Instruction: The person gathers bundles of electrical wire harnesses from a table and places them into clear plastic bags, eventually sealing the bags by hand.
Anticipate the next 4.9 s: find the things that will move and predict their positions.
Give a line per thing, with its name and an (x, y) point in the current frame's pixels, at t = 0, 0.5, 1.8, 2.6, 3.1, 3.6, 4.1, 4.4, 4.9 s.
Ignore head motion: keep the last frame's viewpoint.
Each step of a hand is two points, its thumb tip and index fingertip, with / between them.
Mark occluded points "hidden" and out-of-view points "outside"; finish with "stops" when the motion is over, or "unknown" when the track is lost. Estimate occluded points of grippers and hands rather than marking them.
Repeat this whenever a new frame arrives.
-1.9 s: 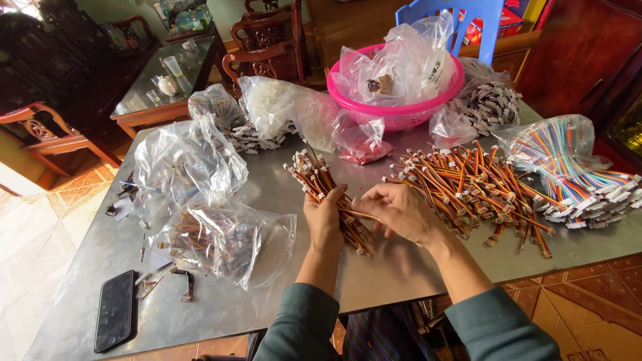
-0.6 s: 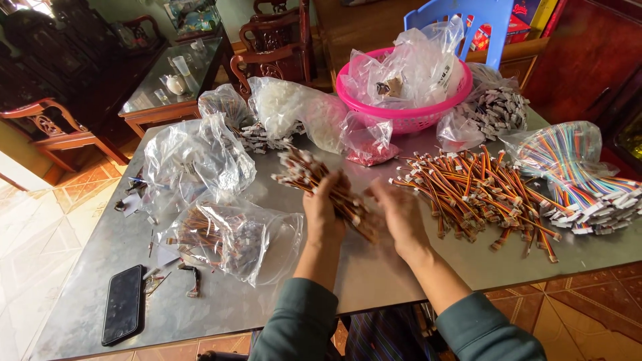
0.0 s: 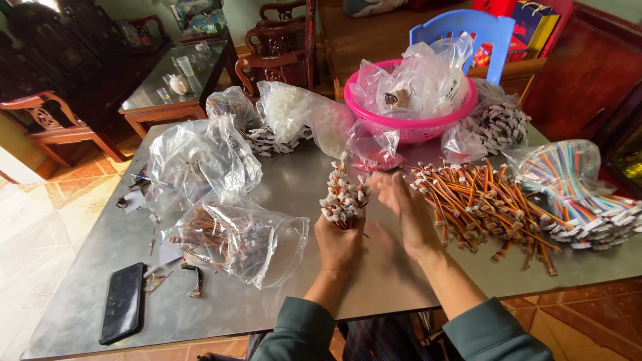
bundle of orange wire harnesses: (343, 206) (344, 205) (350, 212) (353, 213) (379, 212) (352, 242) (350, 258) (349, 262) (364, 246)
clear plastic bag of orange wire harnesses: (235, 239) (235, 239) (235, 239) (235, 239) (235, 239) (235, 239) (235, 239) (235, 239) (257, 245)
left hand: (363, 207)/(352, 210) (348, 224)/(346, 219) (361, 222)/(351, 217) (371, 225)/(363, 220) (388, 236)/(375, 239) (375, 260)/(356, 257) (341, 269)/(314, 220) (277, 256)/(246, 225) (229, 216)/(218, 199)
right hand: (396, 168)/(370, 172) (309, 222)/(302, 142) (307, 221)/(307, 165) (326, 229)/(345, 175) (366, 194)/(364, 192) (381, 249)/(352, 222) (345, 276)/(325, 255) (327, 276)/(335, 242) (338, 238)/(352, 256)

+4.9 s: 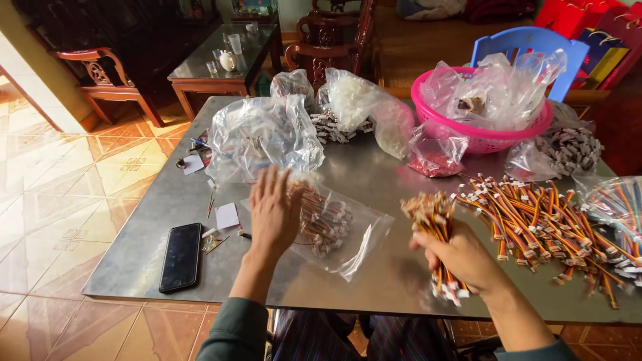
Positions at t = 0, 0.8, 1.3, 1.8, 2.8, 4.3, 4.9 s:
bundle of orange wire harnesses: (436, 241) (430, 197) (429, 198) (405, 238) (391, 213) (392, 224) (378, 213)
clear plastic bag of orange wire harnesses: (319, 223) (336, 222) (333, 207) (325, 197) (340, 206) (379, 231) (368, 218)
left hand: (301, 190)/(289, 173) (281, 175)/(286, 175) (425, 264)/(383, 222) (367, 195)/(366, 200) (406, 244)/(409, 232) (374, 225)/(351, 188) (334, 192)/(324, 182)
right hand: (410, 229)/(421, 249) (401, 186)/(409, 191) (405, 196)/(412, 209) (396, 249)/(387, 223) (386, 233)/(383, 225) (429, 195)/(425, 186) (416, 208)/(406, 218)

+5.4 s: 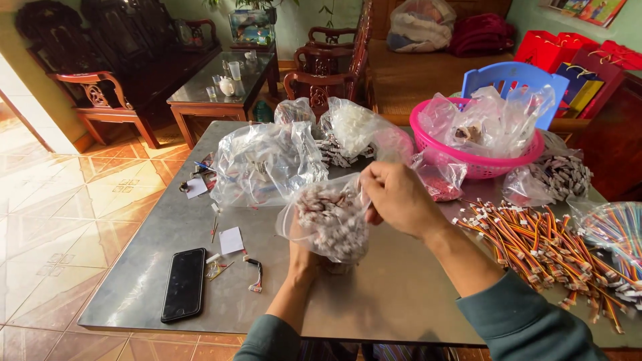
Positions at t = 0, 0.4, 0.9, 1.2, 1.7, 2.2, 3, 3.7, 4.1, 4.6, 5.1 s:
clear plastic bag of orange wire harnesses: (329, 221) (335, 229) (349, 208) (348, 206) (349, 237) (345, 250) (341, 247) stops
bundle of orange wire harnesses: hidden hidden hidden hidden hidden hidden (512, 242) (483, 254) (476, 251) (462, 249) (489, 252)
left hand: (309, 210)/(313, 206) (316, 211)/(328, 207) (308, 207)/(333, 201) (304, 203)/(325, 198) (302, 198)/(309, 204) (333, 214)/(299, 192) (349, 235)/(346, 232) (463, 271)/(434, 240) (488, 248)/(430, 228) (470, 251)/(424, 217) (514, 286)/(446, 214)
right hand: (362, 181)/(358, 195) (351, 190)/(346, 183) (377, 128)/(372, 130) (361, 159)/(371, 158) (401, 258)/(388, 258) (373, 254)/(368, 241) (441, 231)/(445, 237) (470, 251)/(475, 242) (498, 258)/(499, 249) (516, 244)/(509, 236) (510, 257)/(513, 255)

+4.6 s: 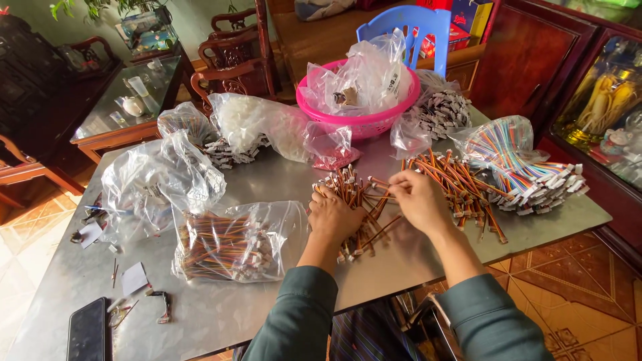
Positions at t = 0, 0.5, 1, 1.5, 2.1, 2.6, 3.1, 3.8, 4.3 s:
bundle of orange wire harnesses: (351, 209) (359, 208) (349, 205) (342, 195) (339, 195) (342, 180) (329, 202) (330, 196) (331, 203)
left hand: (364, 207)/(321, 188) (391, 230)/(329, 181) (377, 202)/(315, 183) (351, 203)/(322, 184) (342, 210)/(332, 197) (351, 194)/(344, 180) (346, 207)/(333, 202) (349, 215)/(336, 210) (352, 212)/(337, 208)
right hand: (392, 190)/(387, 184) (398, 202)/(402, 198) (382, 205)/(369, 205) (386, 205)/(387, 203) (380, 190)/(380, 192) (350, 177)/(333, 173) (304, 209)/(301, 164) (287, 228)/(265, 218) (313, 154)/(308, 120)

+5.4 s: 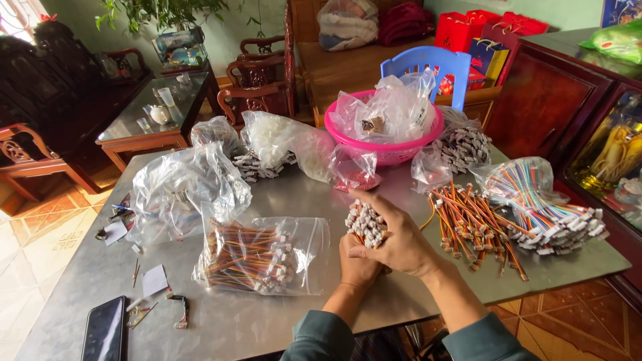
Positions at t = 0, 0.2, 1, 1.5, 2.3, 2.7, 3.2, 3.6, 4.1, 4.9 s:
bundle of orange wire harnesses: (368, 229) (357, 225) (345, 228) (341, 226) (346, 230) (349, 223) (361, 231) (383, 235) (367, 235) (356, 236)
left hand: (385, 228)/(380, 232) (385, 233)/(379, 236) (355, 215)/(358, 220) (344, 211)/(345, 217) (360, 211)/(357, 217) (379, 212)/(369, 225) (376, 243)/(366, 240) (406, 265)/(386, 264) (392, 244)/(387, 249) (381, 233)/(380, 238)
right hand: (348, 258)/(349, 190) (366, 225)/(381, 189) (394, 189)/(403, 189) (433, 182)/(440, 181) (392, 240)/(389, 235) (381, 231)/(366, 231) (330, 263)/(349, 184) (373, 206)/(378, 190) (375, 208)/(387, 215) (386, 208)/(387, 211)

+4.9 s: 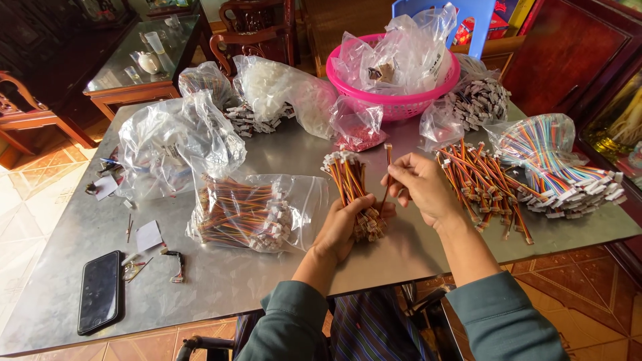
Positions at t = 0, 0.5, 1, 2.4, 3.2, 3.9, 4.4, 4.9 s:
clear plastic bag of orange wire harnesses: (256, 214) (256, 214) (256, 214) (256, 214) (256, 223) (263, 218) (274, 218) (284, 217)
bundle of orange wire harnesses: (355, 196) (360, 197) (362, 191) (361, 219) (322, 226) (325, 216) (342, 228) (346, 224)
left hand: (381, 194)/(381, 199) (371, 189)/(378, 201) (393, 210)/(387, 210) (323, 210)/(283, 164) (302, 211)/(297, 219) (328, 215)/(298, 186) (329, 216)/(325, 214) (341, 234)/(346, 225)
right hand: (388, 167)/(389, 170) (381, 190)/(373, 188) (402, 173)/(392, 172) (349, 238)/(350, 209) (335, 239)/(327, 209) (329, 224)/(334, 221) (342, 225)/(335, 220) (350, 225)/(350, 229)

